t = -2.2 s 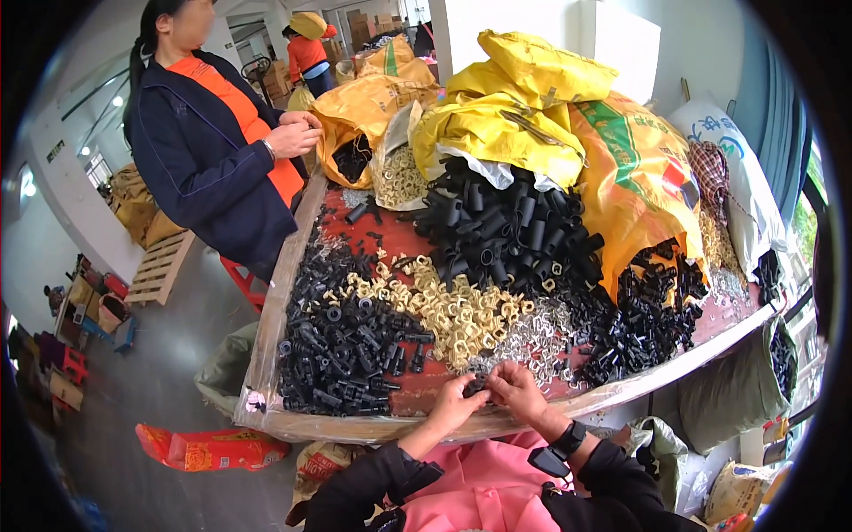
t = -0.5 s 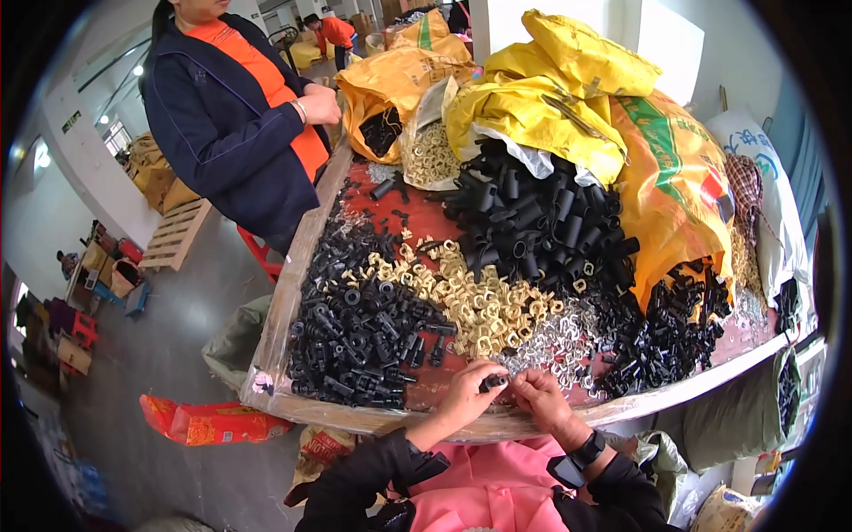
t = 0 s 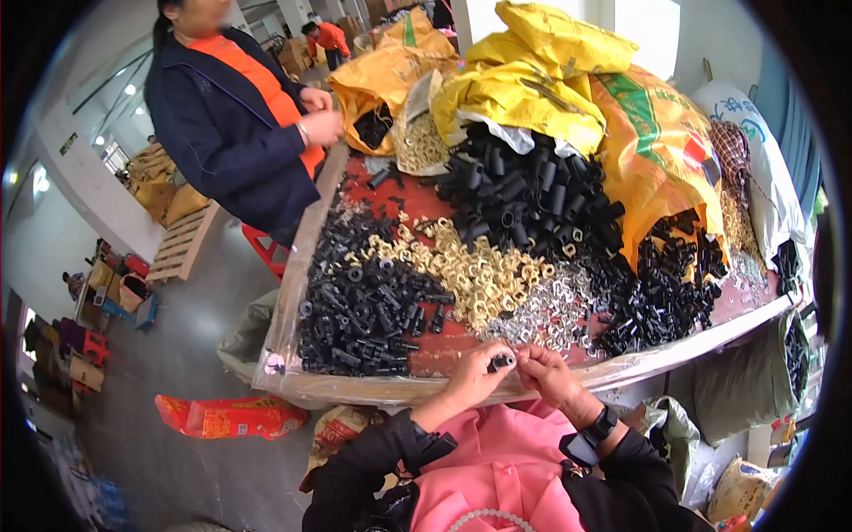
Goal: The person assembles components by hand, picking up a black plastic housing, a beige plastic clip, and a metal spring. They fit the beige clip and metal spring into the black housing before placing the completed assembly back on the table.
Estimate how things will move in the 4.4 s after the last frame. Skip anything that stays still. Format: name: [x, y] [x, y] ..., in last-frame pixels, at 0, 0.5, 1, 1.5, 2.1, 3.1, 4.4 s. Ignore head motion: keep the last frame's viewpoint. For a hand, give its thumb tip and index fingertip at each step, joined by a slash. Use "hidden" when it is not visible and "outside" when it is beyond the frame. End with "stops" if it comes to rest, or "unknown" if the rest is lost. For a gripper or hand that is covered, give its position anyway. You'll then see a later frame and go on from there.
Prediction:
black plastic housing: [499, 362] [498, 365] [498, 360] [515, 365] [516, 370] [512, 359] [518, 364]
left hand: [510, 361]/[509, 354] [508, 368]/[508, 358] [510, 371]/[512, 360] [506, 367]/[513, 357] [512, 371]/[522, 366] [504, 363]/[514, 361] [509, 356]/[518, 356]
right hand: [522, 355]/[520, 362] [518, 363]/[518, 369] [520, 360]/[521, 368] [521, 382]/[525, 375] [522, 379]/[519, 372] [571, 340]/[576, 327] [575, 349]/[578, 343]

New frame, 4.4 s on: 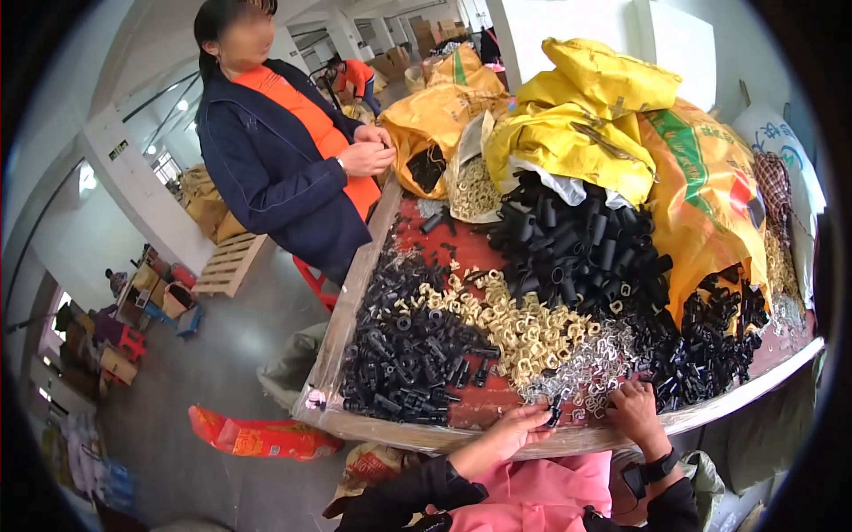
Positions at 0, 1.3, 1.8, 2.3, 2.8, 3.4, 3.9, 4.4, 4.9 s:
black plastic housing: [554, 412] [552, 407] [562, 411] [562, 407] [559, 407] [533, 377] [537, 389] [548, 399] [556, 418]
left hand: [546, 405]/[555, 405] [541, 409]/[549, 409] [549, 413]/[563, 406] [549, 410]/[563, 406] [548, 407]/[557, 407] [520, 377]/[548, 374] [524, 388]/[554, 387] [534, 400]/[548, 398] [546, 416]/[560, 415]
right hand: [612, 398]/[615, 393] [609, 375]/[613, 372] [570, 409]/[566, 412] [573, 408]/[567, 408] [575, 415]/[574, 408] [579, 400]/[581, 392] [556, 415]/[557, 407] [566, 414]/[567, 407] [559, 431]/[562, 425]

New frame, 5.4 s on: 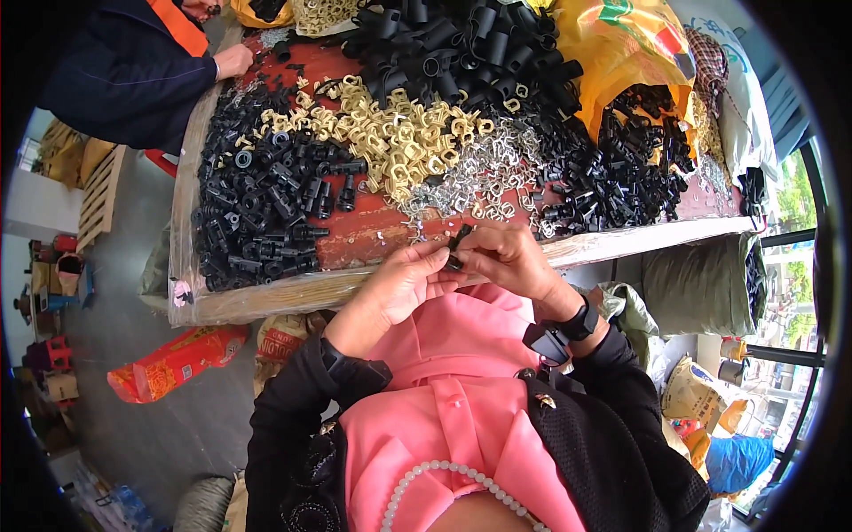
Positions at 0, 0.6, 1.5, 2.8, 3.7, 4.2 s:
black plastic housing: [457, 249] [459, 249] [444, 236] [451, 228] [444, 221] [443, 231]
left hand: [441, 250]/[456, 247] [445, 253]/[458, 254] [430, 235]/[447, 237] [431, 231]/[447, 229] [426, 227]/[443, 224] [422, 232]/[440, 231]
right hand: [467, 261]/[467, 251] [467, 287]/[460, 260] [509, 186]/[509, 174] [467, 242]/[468, 246] [466, 231]/[469, 244] [465, 240]/[467, 243]

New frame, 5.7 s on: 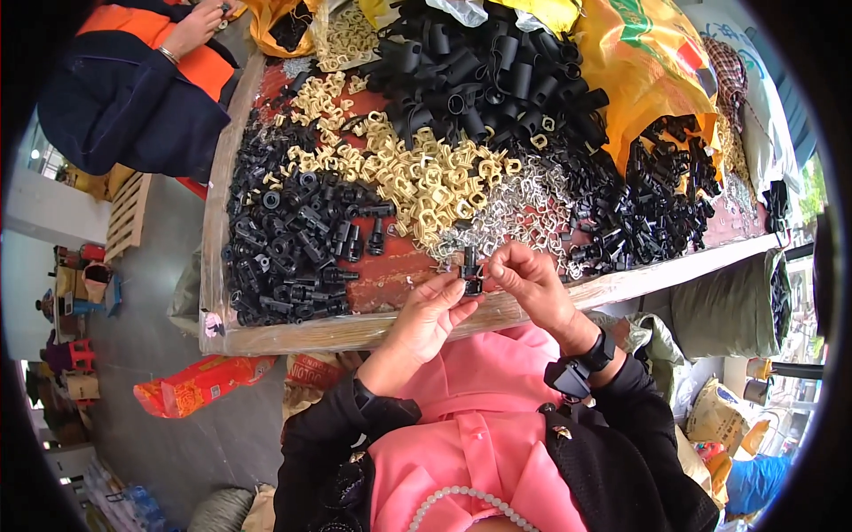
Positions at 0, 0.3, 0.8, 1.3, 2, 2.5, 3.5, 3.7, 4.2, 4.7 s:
black plastic housing: [470, 273] [474, 274] [485, 289] [458, 271] [451, 274] [460, 266] [454, 275] [457, 270] [464, 291] [479, 299]
beige plastic clip: hidden hidden hidden hidden hidden hidden [482, 276] [483, 269] [477, 285] [481, 295]
left hand: [454, 281]/[467, 273] [457, 286]/[471, 276] [473, 295]/[485, 290] [449, 280]/[460, 274] [438, 286]/[449, 279] [447, 276]/[456, 270] [441, 282]/[450, 275] [439, 276]/[452, 271] [450, 284]/[464, 285] [466, 301]/[477, 294]
right hand: [494, 269]/[495, 273] [487, 289]/[496, 284] [491, 305]/[502, 298] [485, 243]/[487, 232] [495, 199]/[498, 188] [489, 272]/[490, 265] [494, 287]/[490, 258] [491, 280]/[487, 253] [485, 295]/[483, 273] [482, 297]/[486, 296]

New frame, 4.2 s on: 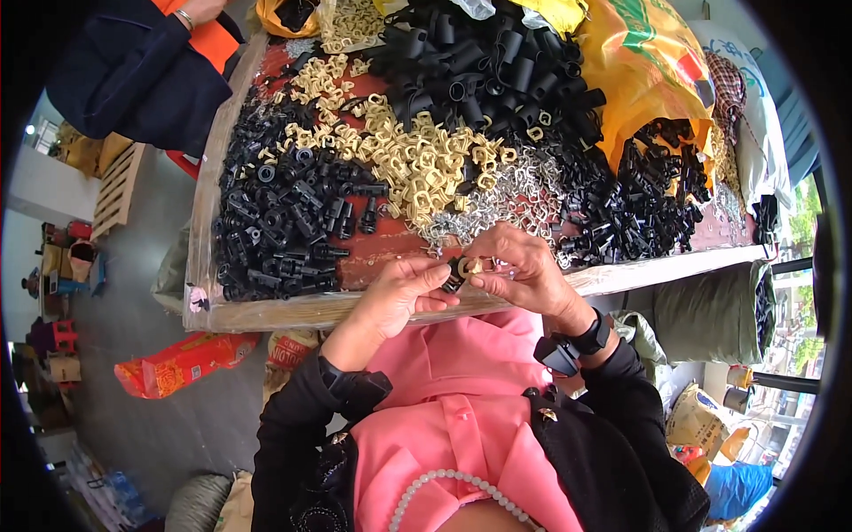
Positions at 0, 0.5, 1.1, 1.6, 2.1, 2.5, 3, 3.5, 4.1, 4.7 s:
black plastic housing: [454, 274] [469, 283] [472, 274] [470, 269] [476, 277] [472, 276] [471, 270] [472, 274] stops
left hand: [440, 267]/[453, 269] [456, 284]/[467, 278] [459, 281]/[467, 276] [457, 276]/[460, 273] [461, 279]/[464, 279] [459, 279]/[461, 278] [461, 276]/[462, 273] [458, 270]/[464, 270] [452, 273]/[466, 268] [456, 278]/[470, 274]
right hand: [475, 277]/[475, 256] [472, 279]/[476, 280] [485, 263]/[483, 279] [481, 254]/[482, 269] [486, 254]/[483, 268] [477, 260]/[477, 268] [479, 259]/[485, 272] [485, 258]/[489, 273] [486, 255]/[487, 269] [477, 265]/[488, 275]

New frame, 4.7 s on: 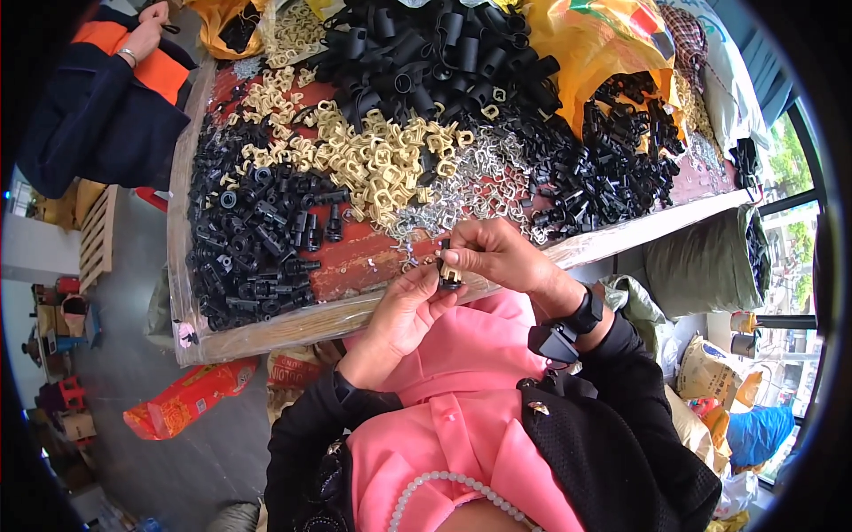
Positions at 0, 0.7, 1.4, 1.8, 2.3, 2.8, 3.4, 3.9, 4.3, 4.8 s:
black plastic housing: [447, 269] [455, 282] [449, 277] [442, 274] [407, 242] [420, 257] [427, 245] [444, 274] [441, 265] [404, 242]
beige plastic clip: [450, 273] [456, 289] [450, 277] [444, 281] [408, 251] [424, 267] [430, 253] [418, 254] [410, 255] [400, 256]
small black plastic button: hidden hidden hidden hidden hidden [507, 207] [455, 247] [448, 264] [443, 262] hidden
left hand: [429, 272]/[443, 266] [434, 287]/[449, 274] [431, 274]/[446, 274] [430, 277]/[444, 274] [391, 247]/[411, 246] [409, 267]/[419, 260] [417, 252]/[425, 247] [432, 273]/[442, 263] [431, 271]/[447, 270] [392, 251]/[405, 248]
right hand: [447, 256]/[461, 265] [454, 275]/[466, 282] [450, 259]/[463, 266] [470, 254]/[480, 259] [529, 206]/[533, 199] [510, 212]/[507, 201] [464, 237]/[454, 231] [452, 281]/[449, 253] [459, 292]/[453, 265] [485, 111]/[476, 86]

